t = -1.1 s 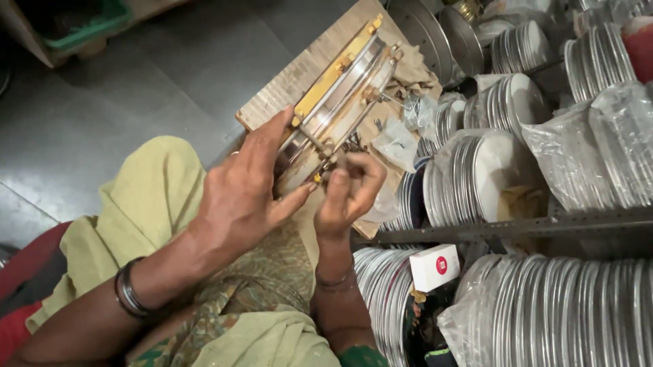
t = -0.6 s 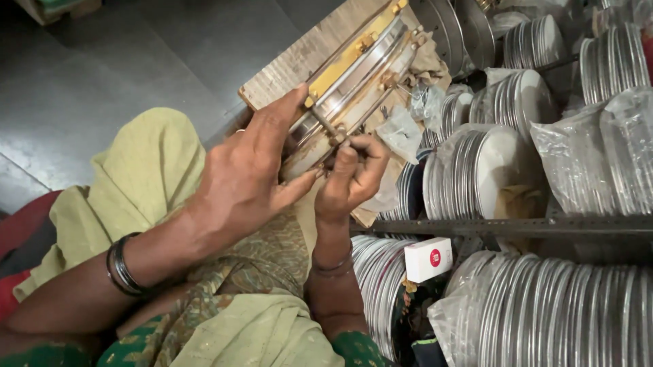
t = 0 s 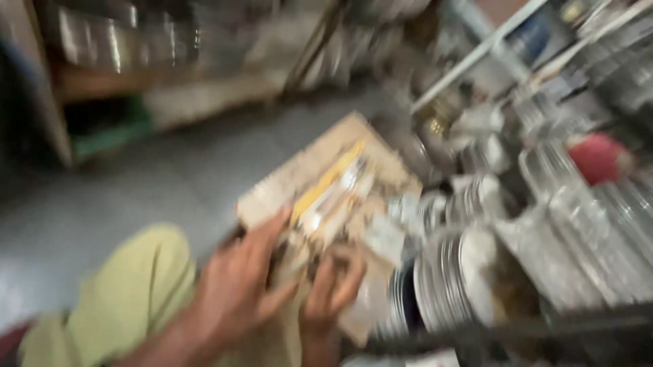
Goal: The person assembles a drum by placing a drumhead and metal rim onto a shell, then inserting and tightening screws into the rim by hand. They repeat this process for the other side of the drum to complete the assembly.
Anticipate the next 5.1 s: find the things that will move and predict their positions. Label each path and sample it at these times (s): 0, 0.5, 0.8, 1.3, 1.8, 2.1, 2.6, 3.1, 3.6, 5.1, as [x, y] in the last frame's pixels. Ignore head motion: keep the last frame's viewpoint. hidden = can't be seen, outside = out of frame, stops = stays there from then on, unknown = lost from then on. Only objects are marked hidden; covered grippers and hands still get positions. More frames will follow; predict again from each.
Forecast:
metal drum with yellow rim: [324, 204] [327, 208] [328, 209] [324, 216] [304, 235] [301, 240] [302, 240] [305, 229] [325, 214] [314, 237]
long metal tension screw: [306, 245] [309, 244] [310, 244] [313, 243] [295, 258] [295, 259] [293, 257] [287, 255] [292, 250] [298, 259]

